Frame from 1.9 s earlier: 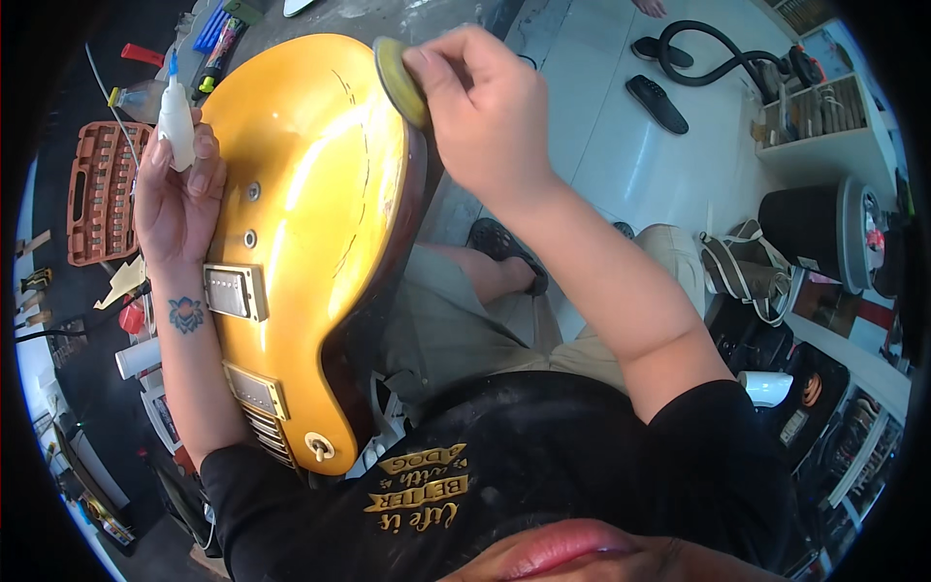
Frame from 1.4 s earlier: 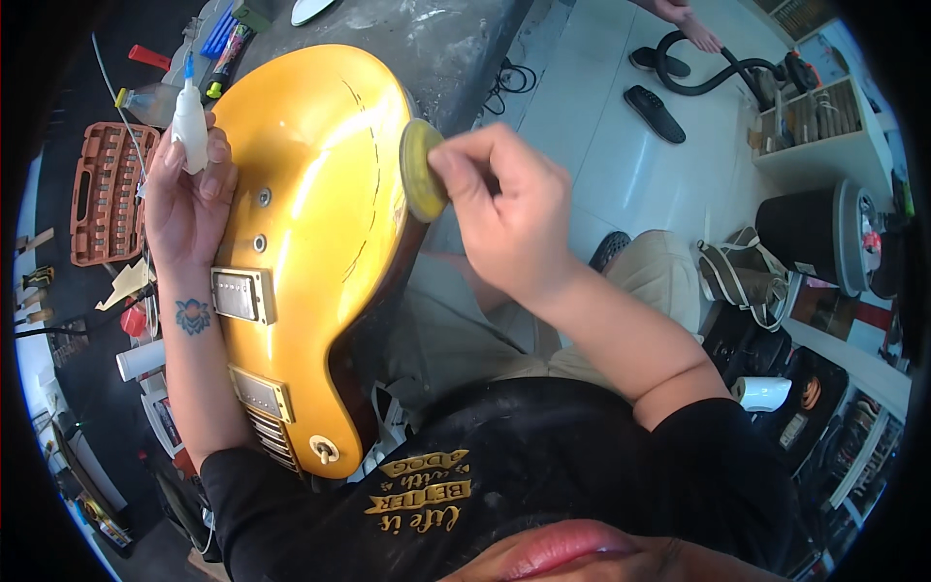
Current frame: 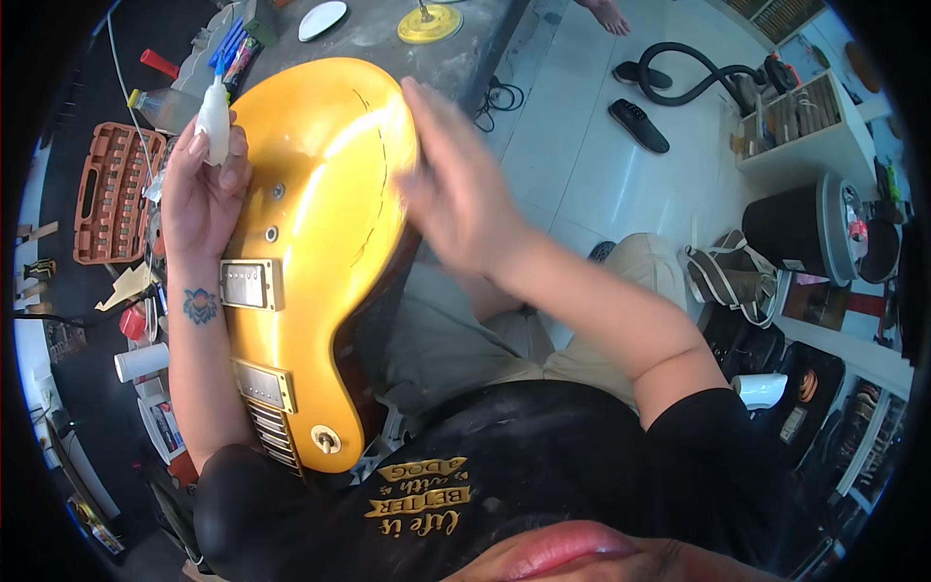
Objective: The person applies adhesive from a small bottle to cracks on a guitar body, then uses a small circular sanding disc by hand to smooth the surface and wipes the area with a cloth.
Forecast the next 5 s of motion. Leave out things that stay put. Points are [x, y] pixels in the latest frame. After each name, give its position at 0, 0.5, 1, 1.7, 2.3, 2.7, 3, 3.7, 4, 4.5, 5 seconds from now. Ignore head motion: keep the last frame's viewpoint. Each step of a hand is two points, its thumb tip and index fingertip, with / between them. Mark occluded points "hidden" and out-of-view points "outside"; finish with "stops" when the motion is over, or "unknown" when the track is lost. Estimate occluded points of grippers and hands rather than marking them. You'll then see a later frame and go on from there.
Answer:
small white glue bottle: [214, 119] [210, 124] [213, 121] [217, 118] [210, 127] [207, 121] [209, 120] [220, 115] [220, 119] [229, 123] [237, 135]
yellow round sanding pad holder: [429, 23] [429, 23] [429, 23] [429, 23] [420, 47] [418, 181] [423, 137] [433, 34] stops
left hand: [197, 142]/[229, 110] [193, 142]/[226, 111] [196, 141]/[230, 110] [200, 139]/[234, 110] [195, 144]/[228, 116] [192, 141]/[228, 110] [192, 140]/[224, 104] [201, 138]/[234, 108] [202, 136]/[236, 107] [209, 129]/[230, 112] [214, 126]/[226, 120]
right hand: [388, 182]/[429, 82] [371, 326]/[409, 182] [388, 342]/[423, 210] [441, 262]/[456, 173] [434, 46]/[443, 38] [430, 169]/[434, 164] [432, 145]/[437, 140] [387, 121]/[413, 53] [351, 316]/[377, 190] [418, 292]/[379, 246] [421, 234]/[411, 213]

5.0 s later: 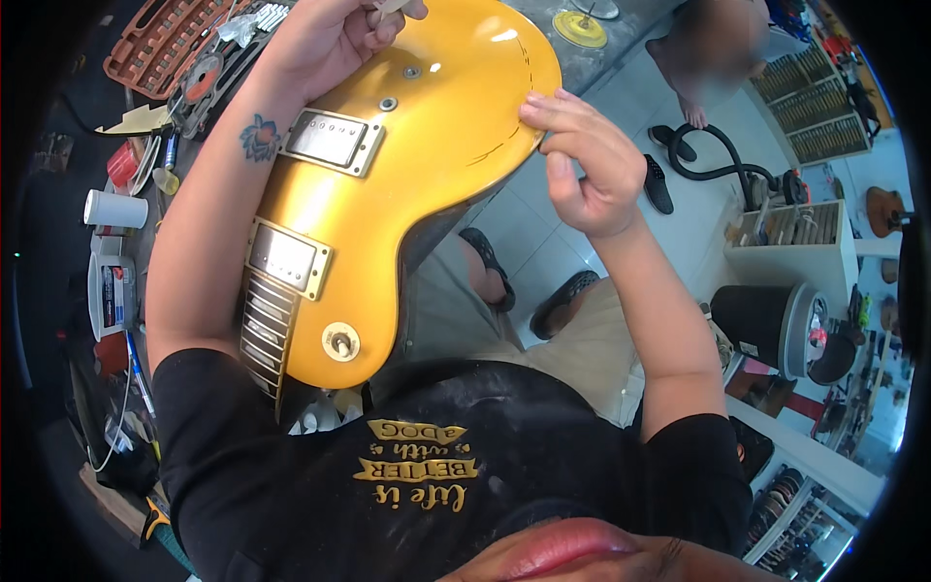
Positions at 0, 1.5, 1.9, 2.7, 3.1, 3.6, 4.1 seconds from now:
small white glue bottle: [393, 6] [158, 137] [176, 199] stops
yellow round sanding pad holder: [579, 28] [631, 82] [582, 81] [580, 104] [584, 120] [582, 80] [577, 121]
left hand: outside [168, 144]/[165, 130] [163, 204]/[144, 195] [436, 314]/[446, 292] [438, 315]/[447, 294] [434, 317]/[443, 295] [433, 320]/[445, 298]
right hand: [532, 171]/[528, 151] [638, 67]/[630, 55] [591, 62]/[580, 58] [569, 89]/[575, 72] [572, 95]/[581, 75] [568, 72]/[581, 59] [570, 96]/[584, 80]

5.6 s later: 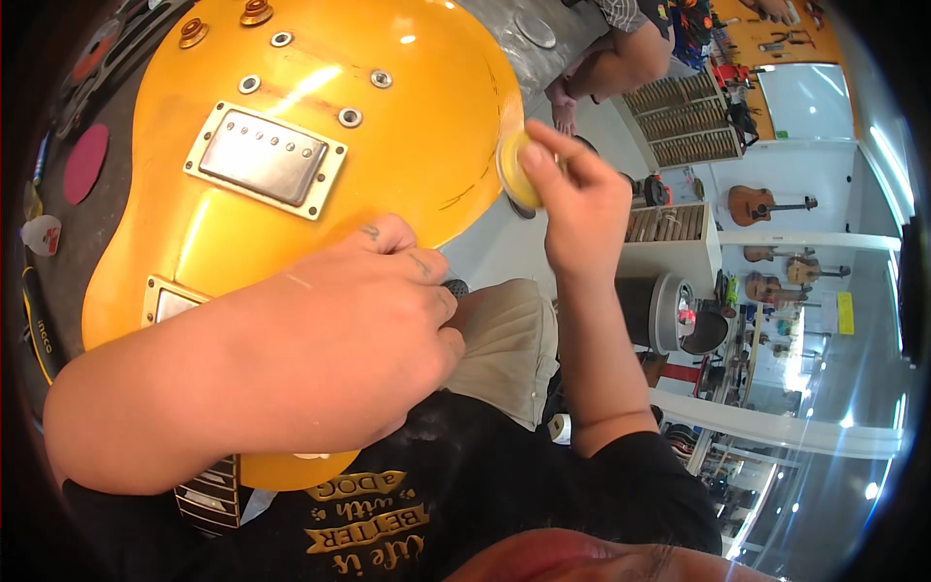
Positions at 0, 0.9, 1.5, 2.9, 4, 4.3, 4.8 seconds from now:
yellow round sanding pad holder: [519, 170] [507, 191] [480, 220] [467, 233] [460, 230] [487, 205] [485, 202]
left hand: [385, 391]/[405, 356] [382, 389]/[405, 355] [381, 389]/[401, 356] [369, 405]/[378, 372] [369, 410]/[372, 375] stops
right hand: [531, 134]/[535, 115] [525, 162]/[525, 140] [507, 186]/[506, 163] [482, 209]/[491, 183] [491, 193]/[498, 168] [501, 186]/[508, 162] [498, 184]/[500, 159]

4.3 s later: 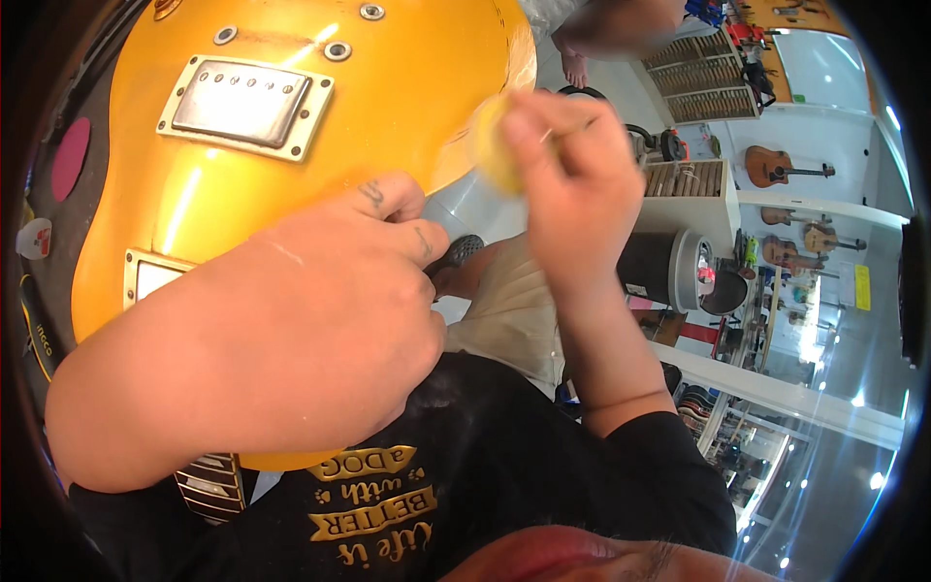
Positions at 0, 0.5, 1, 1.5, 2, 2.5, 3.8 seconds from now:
yellow round sanding pad holder: [500, 144] [498, 140] [492, 173] [498, 162] [523, 101] [531, 47] [526, 80]
right hand: [515, 122]/[521, 97] [512, 120]/[513, 94] [522, 130]/[522, 101] [524, 111]/[519, 83] [548, 67]/[545, 46] [545, 35]/[544, 28] [545, 52]/[546, 42]

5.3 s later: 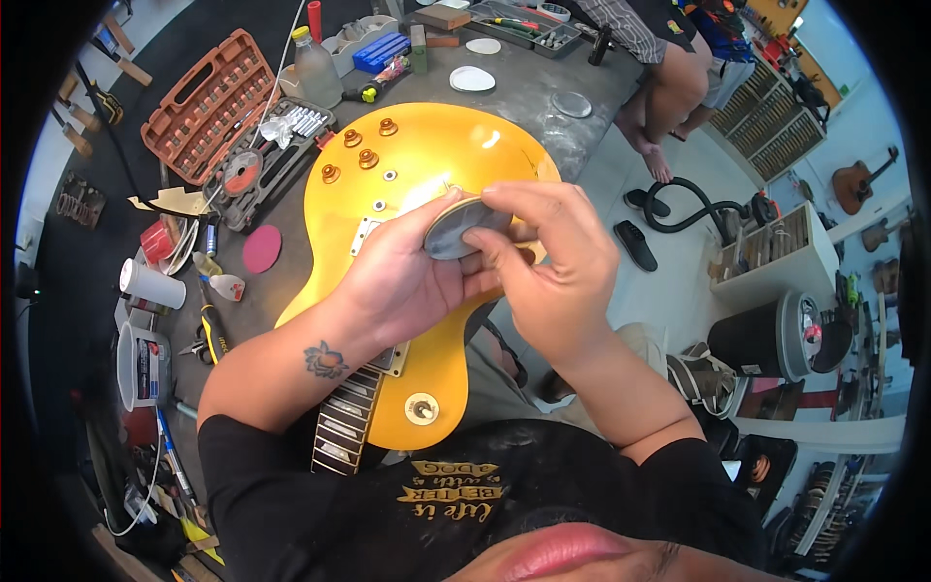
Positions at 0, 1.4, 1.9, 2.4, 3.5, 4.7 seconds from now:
yellow round sanding pad holder: [464, 226] [431, 201] [445, 220] [462, 221] [455, 225] [467, 228]
worn gray sandpaper disc with white back: [468, 231] [497, 323] [555, 101] stops
dark sandpaper disc with pale back: [483, 45] [483, 45] [483, 45] [498, 21] [460, 67] [459, 76]
left hand: [449, 183]/[504, 198] [403, 170]/[456, 169] [426, 183]/[476, 189] [434, 183]/[489, 192] [438, 187]/[490, 197] [445, 190]/[495, 204]
right hand: [481, 240]/[488, 196] [545, 288]/[545, 292] [566, 68]/[571, 63] [495, 35]/[507, 32] [467, 79]/[469, 62] [461, 70]/[466, 70]

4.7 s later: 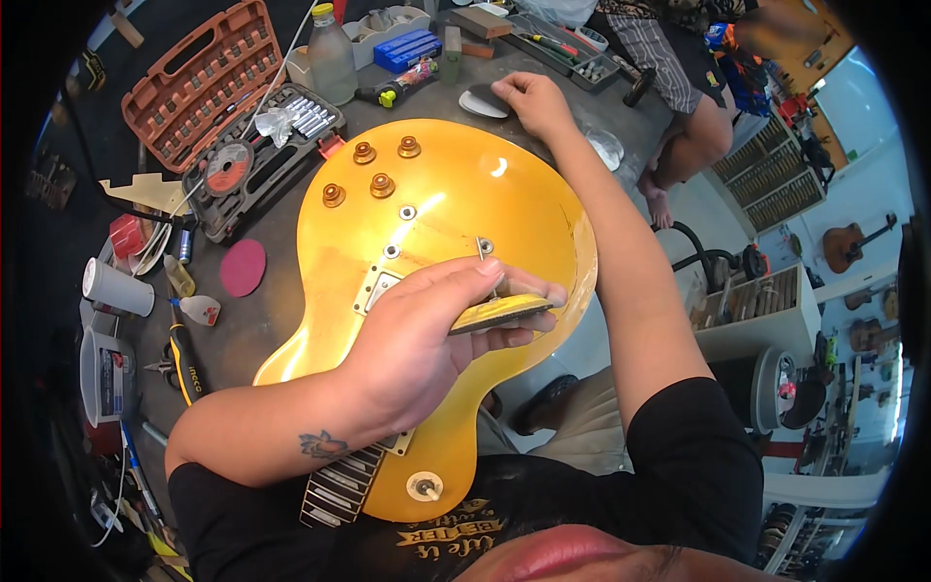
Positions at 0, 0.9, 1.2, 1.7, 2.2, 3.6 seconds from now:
yellow round sanding pad holder: [503, 311] [500, 313] [501, 306] [528, 295] [561, 411] [490, 321]
dark sandpaper disc with pale back: [490, 97] [554, 122] stops
pink sandpaper disc: [242, 266] [242, 266] [242, 266] [242, 266] [233, 274] [561, 175]
left hand: [483, 261]/[538, 286] [486, 261]/[539, 287] [495, 258]/[536, 276] [521, 253]/[561, 279] [525, 337]/[632, 378] [484, 268]/[539, 298]
right hand: [489, 88]/[494, 88] [545, 98]/[557, 81] [556, 103]/[570, 88] [564, 94]/[583, 74] [265, 263]/[238, 235] [592, 138]/[604, 123]

